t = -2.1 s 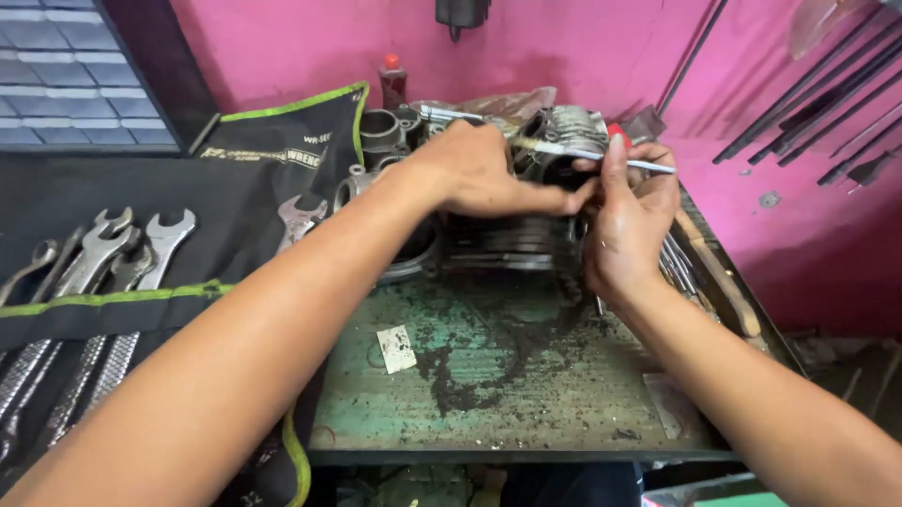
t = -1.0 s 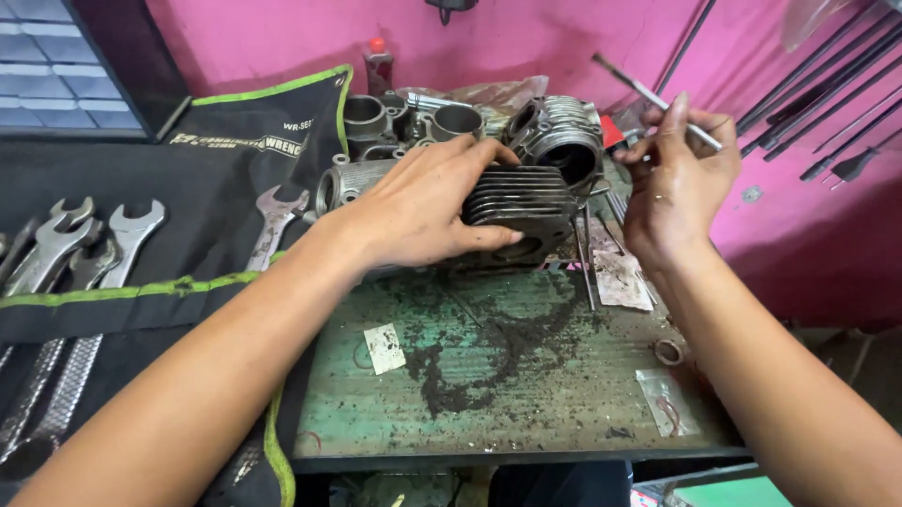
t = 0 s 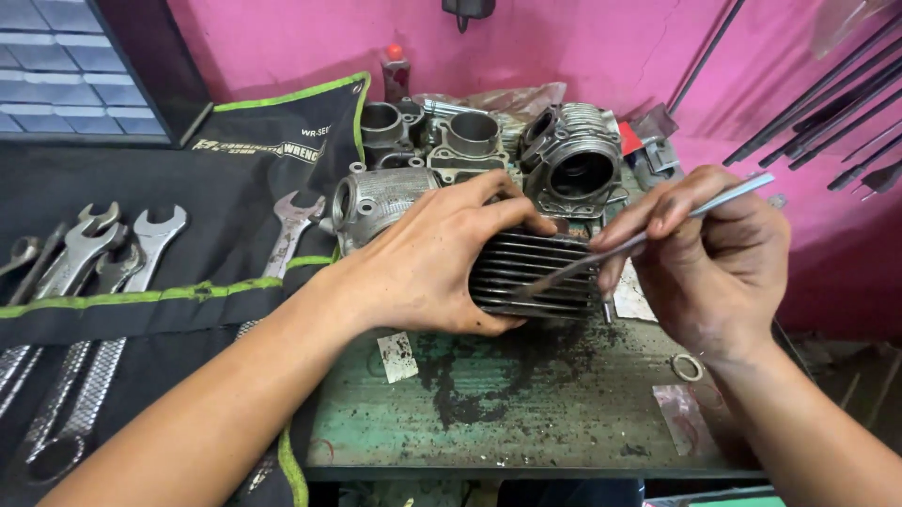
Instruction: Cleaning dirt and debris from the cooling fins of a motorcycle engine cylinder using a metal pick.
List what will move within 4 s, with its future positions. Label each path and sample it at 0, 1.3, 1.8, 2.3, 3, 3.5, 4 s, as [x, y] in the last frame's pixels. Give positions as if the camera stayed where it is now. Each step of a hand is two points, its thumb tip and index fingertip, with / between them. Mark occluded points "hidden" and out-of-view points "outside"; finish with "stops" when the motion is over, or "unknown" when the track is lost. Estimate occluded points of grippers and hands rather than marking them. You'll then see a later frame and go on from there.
thin silver-handled brush: [645, 237] [630, 322] [658, 303] [648, 275] [659, 290] [671, 275] [714, 239]
left hand: [516, 326]/[550, 229] [515, 325]/[551, 229] [511, 320]/[537, 225] [510, 320]/[541, 226] [511, 356]/[531, 238] [507, 358]/[537, 234] [474, 359]/[538, 250]
right hand: [675, 225]/[653, 232] [622, 321]/[604, 333] [659, 289]/[647, 309] [653, 269]/[637, 285] [655, 280]/[640, 299] [675, 268]/[666, 293] [738, 232]/[727, 228]

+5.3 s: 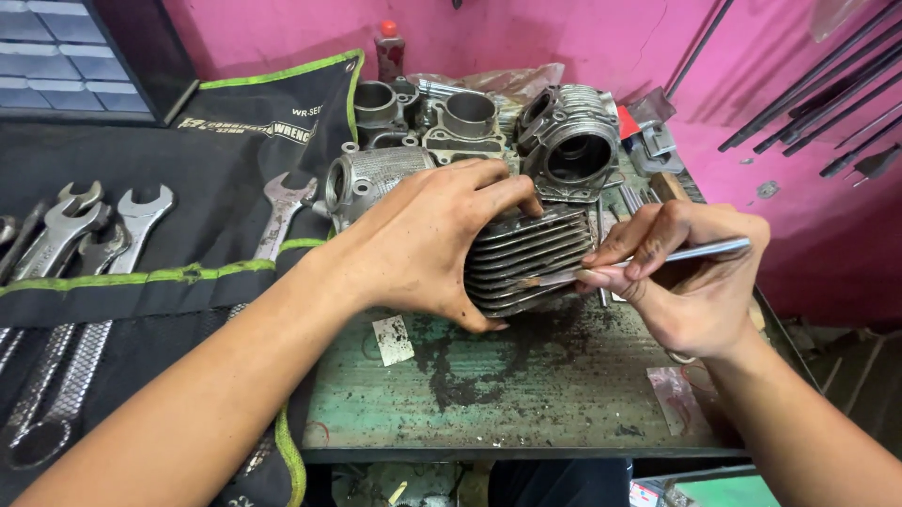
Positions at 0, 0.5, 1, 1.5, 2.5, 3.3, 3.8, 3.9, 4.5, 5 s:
dark finned engine cylinder: [523, 261] [523, 259] [530, 259] [535, 245] [524, 239] [528, 233] [528, 222] [525, 222] [525, 228] [522, 231]
thin silver-handled brush: [634, 263] [681, 250] [680, 249] [675, 234] [653, 247] [659, 218] [645, 206] [622, 265] [613, 298] [625, 312]
left hand: [507, 327]/[533, 223] [506, 326]/[531, 217] [501, 321]/[536, 218] [516, 307]/[546, 214] [482, 302]/[540, 209] [481, 293]/[542, 173] [490, 292]/[539, 157] [490, 293]/[536, 158] [488, 289]/[536, 165] [494, 289]/[537, 169]
right hand: [592, 271]/[639, 280] [627, 249]/[676, 278] [616, 244]/[677, 273] [635, 248]/[688, 253] [591, 239]/[654, 267] [608, 205]/[655, 230] [606, 208]/[637, 207] [615, 243]/[608, 236] [594, 302]/[635, 319] [598, 308]/[635, 332]

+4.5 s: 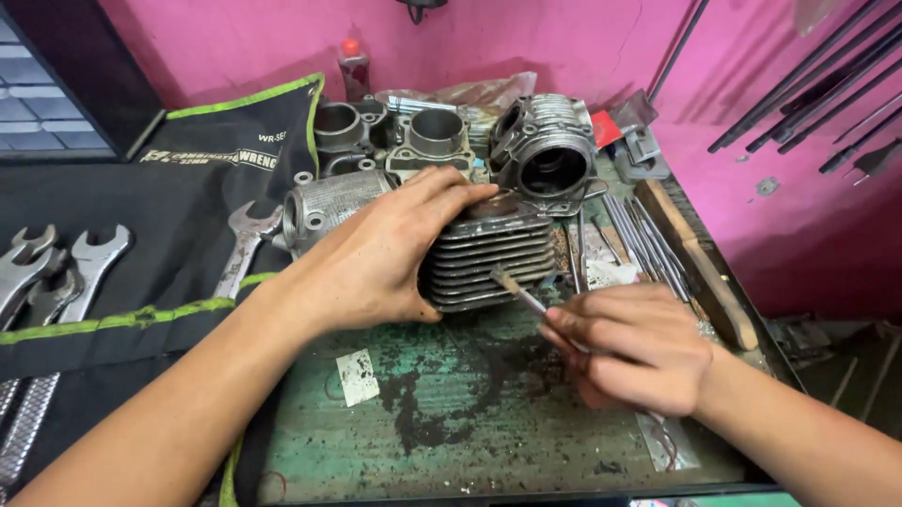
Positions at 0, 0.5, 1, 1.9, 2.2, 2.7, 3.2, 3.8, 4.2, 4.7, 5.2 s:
dark finned engine cylinder: [485, 255] [482, 258] [487, 256] [487, 258] [490, 258] [488, 253] [487, 256] [490, 242] [492, 241] [490, 252] [488, 277]
thin silver-handled brush: [571, 334] [583, 349] [608, 307] [633, 289] [620, 242] [620, 212] [636, 204] [643, 233] [628, 238] [637, 228] [575, 270]
left hand: [450, 319]/[490, 189] [456, 320]/[492, 193] [447, 323]/[488, 193] [446, 330]/[489, 194] [448, 326]/[490, 192] [444, 324]/[491, 183] [427, 320]/[484, 215] [443, 312]/[459, 201] [445, 311]/[461, 203] [433, 323]/[461, 216] [389, 293]/[448, 232]
right hand: [549, 340]/[596, 356] [555, 346]/[596, 372] [569, 288]/[611, 325] [586, 261]/[624, 309] [599, 249]/[637, 245] [604, 217]/[640, 218] [631, 212]/[664, 213] [607, 232]/[665, 255] [605, 243]/[652, 257] [622, 226]/[667, 230] [560, 272]/[600, 255]

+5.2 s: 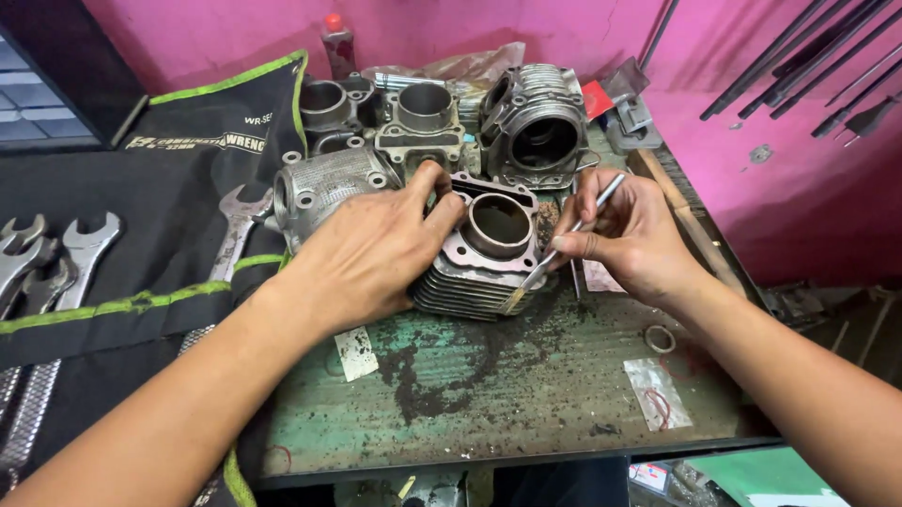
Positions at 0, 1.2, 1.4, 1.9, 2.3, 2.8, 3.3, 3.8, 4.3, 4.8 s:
dark finned engine cylinder: [481, 251] [476, 250] [485, 233] [485, 229] [484, 229] [493, 226] stops
thin silver-handled brush: [567, 239] [593, 248] [597, 237] [604, 234] [599, 231] [597, 246] [605, 205] [609, 196] [615, 203] [639, 189]
left hand: [383, 270]/[439, 207] [431, 314]/[514, 219] [459, 291]/[488, 192] [448, 284]/[472, 176] [447, 277]/[471, 181] [457, 277]/[475, 181] [463, 285]/[477, 178] stops
right hand: [552, 242]/[591, 224] [565, 259]/[602, 268] [563, 255]/[602, 260] [557, 250]/[618, 254] [562, 239]/[633, 247] [560, 267]/[618, 268] [583, 207]/[639, 201] [583, 198]/[619, 187] [573, 218]/[567, 196] [598, 194]/[621, 196]

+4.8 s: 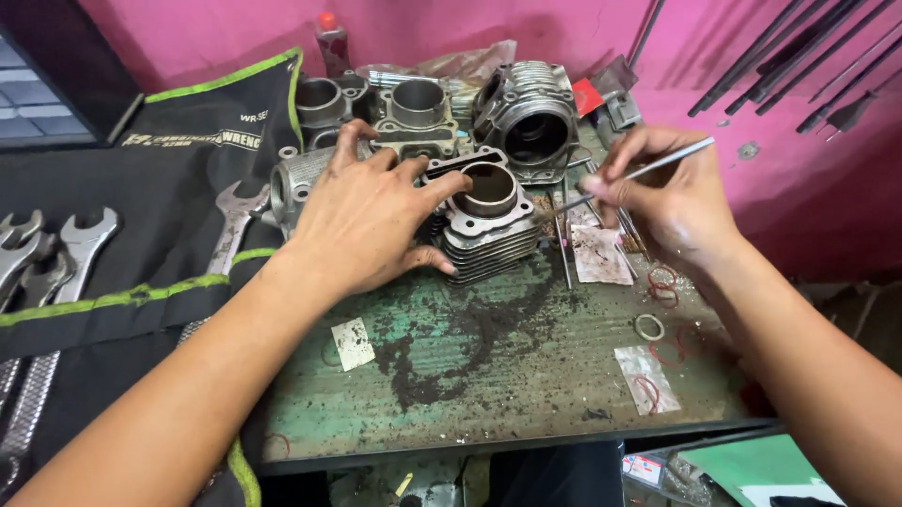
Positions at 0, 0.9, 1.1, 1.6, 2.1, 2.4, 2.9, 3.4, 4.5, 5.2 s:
thin silver-handled brush: [626, 179] [598, 200] [579, 203] [570, 209] [579, 210] [574, 217] [571, 229] [579, 229] [568, 223] [572, 211]
left hand: [455, 280]/[467, 175] [459, 279]/[469, 174] [458, 278]/[469, 176] [456, 277]/[471, 174] [456, 276]/[469, 176] [459, 279]/[470, 176] [455, 278]/[464, 177] [455, 279]/[464, 178] [454, 278]/[465, 177] [453, 281]/[466, 154]
right hand: [587, 185]/[608, 186] [543, 203]/[590, 220] [524, 207]/[568, 228] [519, 216]/[562, 235] [524, 218]/[563, 235] [518, 219]/[561, 240] [513, 226]/[559, 252] [522, 222]/[569, 252] [508, 222]/[556, 243] [528, 217]/[577, 231]

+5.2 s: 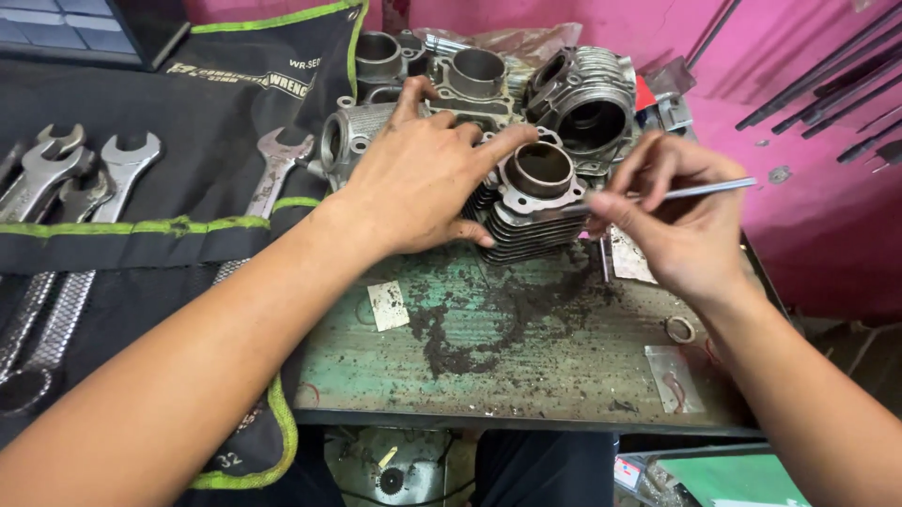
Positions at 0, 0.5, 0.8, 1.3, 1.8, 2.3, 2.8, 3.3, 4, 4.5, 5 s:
thin silver-handled brush: [643, 199] [624, 198] [624, 200] [671, 186] [649, 184] [637, 181] [636, 183] [631, 178] [621, 208] [609, 177] [638, 160]
left hand: [496, 257]/[531, 129] [511, 249]/[509, 116] [509, 247]/[497, 147] [506, 247]/[482, 156] [500, 245]/[492, 149] stops
right hand: [595, 200]/[644, 219] [570, 180]/[615, 214] [568, 186]/[616, 221] [610, 177]/[667, 211] [593, 187]/[642, 208] [593, 185]/[636, 183] [585, 179]/[635, 201] [589, 172]/[628, 198] [572, 191]/[613, 228] [567, 167]/[598, 202] [580, 166]/[627, 179]

